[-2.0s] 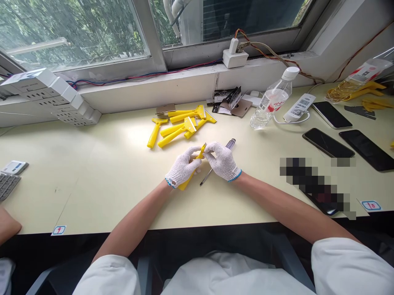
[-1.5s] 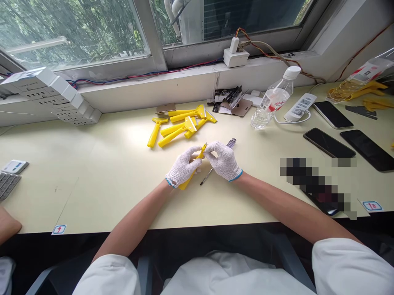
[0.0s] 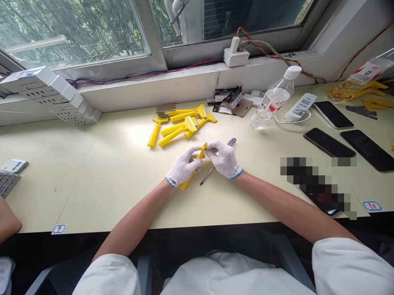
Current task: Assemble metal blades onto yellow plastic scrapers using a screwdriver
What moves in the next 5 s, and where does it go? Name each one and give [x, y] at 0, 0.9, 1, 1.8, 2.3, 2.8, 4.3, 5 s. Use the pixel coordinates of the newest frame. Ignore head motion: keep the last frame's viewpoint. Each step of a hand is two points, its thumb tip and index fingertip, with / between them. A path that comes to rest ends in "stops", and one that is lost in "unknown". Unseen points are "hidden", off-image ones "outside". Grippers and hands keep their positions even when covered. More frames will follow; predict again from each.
yellow plastic scraper with blade: [194, 166] [193, 167] [193, 166] [193, 166] [191, 166] [190, 161] [185, 156] [184, 157]
screwdriver with red and clear handle: [218, 162] [218, 162] [218, 162] [218, 162] [218, 162] [218, 162] [221, 139] [220, 143]
left hand: [203, 160]/[204, 148] [203, 160]/[204, 148] [202, 160]/[204, 148] [202, 160]/[204, 148] [199, 165]/[202, 152] [198, 158]/[196, 147] [191, 150]/[186, 140] [190, 150]/[184, 141]
right hand: [205, 150]/[206, 149] [208, 151]/[206, 149] [208, 151]/[206, 149] [206, 148]/[207, 146] [203, 150]/[205, 147] [212, 145]/[209, 140] [229, 143]/[223, 139] [229, 145]/[222, 141]

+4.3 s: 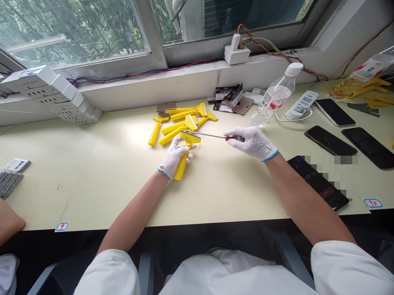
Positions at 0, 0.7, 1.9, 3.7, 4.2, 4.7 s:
screwdriver with red and clear handle: [222, 137] [221, 141] [221, 135] [216, 137] [219, 134] [223, 149]
right hand: [229, 141]/[223, 137] [229, 143]/[223, 139] [234, 139]/[237, 135] [233, 140]/[236, 136] [237, 137]/[241, 133] [240, 142]/[238, 140]

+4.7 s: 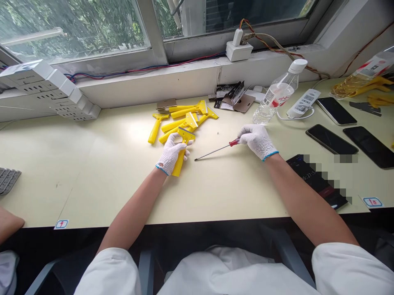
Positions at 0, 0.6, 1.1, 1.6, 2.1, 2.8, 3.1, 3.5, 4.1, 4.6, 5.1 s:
yellow plastic scraper with blade: [182, 151] [189, 157] [190, 157] [190, 157] [193, 161] [195, 162] [195, 163] [195, 163] [192, 162] [192, 162] [191, 158]
screwdriver with red and clear handle: [227, 146] [216, 156] stops
small metal screw: [217, 134] [217, 134] [218, 135] [219, 142] [207, 146] hidden hidden hidden hidden hidden hidden
left hand: [188, 146]/[182, 137] [197, 152]/[192, 143] [199, 154]/[194, 144] [199, 153]/[195, 144] [204, 157]/[201, 147] [206, 159]/[205, 149] [206, 159]/[205, 148] [206, 159]/[205, 148] [202, 160]/[204, 149] [202, 160]/[204, 150] [200, 154]/[196, 145]
right hand: [241, 140]/[239, 138] [224, 140]/[224, 135] [221, 137]/[219, 138] [224, 145]/[221, 142] [210, 147]/[207, 146] [211, 151]/[204, 147] [212, 149]/[206, 146] [209, 145]/[208, 144] [206, 145]/[208, 143] [205, 146]/[207, 142] [218, 134]/[217, 135]

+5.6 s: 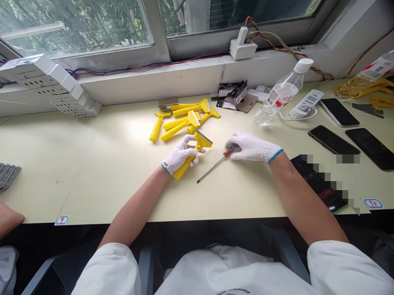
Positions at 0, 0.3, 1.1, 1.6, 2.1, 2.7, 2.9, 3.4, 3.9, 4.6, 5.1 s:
yellow plastic scraper with blade: [193, 155] [188, 152] [186, 150] [186, 151] [186, 152] [192, 157] [192, 155] [190, 154] stops
screwdriver with red and clear handle: [221, 160] [221, 154] [227, 131] [227, 133] [230, 134] [245, 137] [243, 138] [236, 134] stops
left hand: [200, 151]/[196, 142] [196, 148]/[191, 138] [193, 144]/[186, 135] [193, 144]/[187, 136] [193, 146]/[187, 137] [201, 152]/[195, 143] [200, 150]/[194, 142] [198, 148]/[192, 140] stops
right hand: [228, 153]/[226, 147] [234, 154]/[232, 150] [239, 134]/[234, 131] [237, 134]/[233, 133] [240, 129]/[249, 127] [275, 125]/[267, 132] [266, 131]/[264, 134] [253, 138]/[260, 127] [253, 136]/[260, 133] [250, 139]/[258, 134] [248, 141]/[256, 133]

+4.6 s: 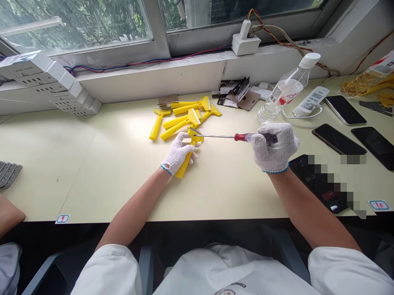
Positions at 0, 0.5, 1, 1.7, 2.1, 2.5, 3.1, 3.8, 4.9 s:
yellow plastic scraper with blade: [189, 152] [189, 153] [189, 153] [189, 152] [189, 153] [189, 152] [192, 161] [194, 168] [194, 167]
screwdriver with red and clear handle: [237, 137] [237, 136] [236, 136] [236, 136] [236, 137] [236, 136] [241, 139] [249, 142] [246, 144]
left hand: [198, 147]/[191, 139] [198, 147]/[191, 139] [197, 147]/[191, 139] [197, 147]/[191, 139] [196, 147]/[190, 139] [197, 147]/[190, 139] [202, 158]/[201, 150] [204, 167]/[205, 161] [205, 165]/[206, 160]

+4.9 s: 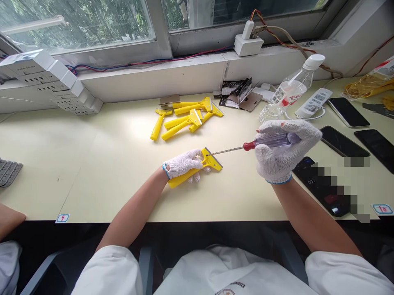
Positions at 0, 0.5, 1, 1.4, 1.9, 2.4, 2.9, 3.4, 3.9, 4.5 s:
right hand: [252, 148]/[277, 127] [257, 152]/[308, 118] [243, 152]/[290, 113] [242, 162]/[300, 123] [245, 152]/[289, 121] [253, 153]/[304, 117] [243, 151]/[284, 123] [250, 155]/[289, 124] [252, 151]/[283, 126] [253, 151]/[281, 131]

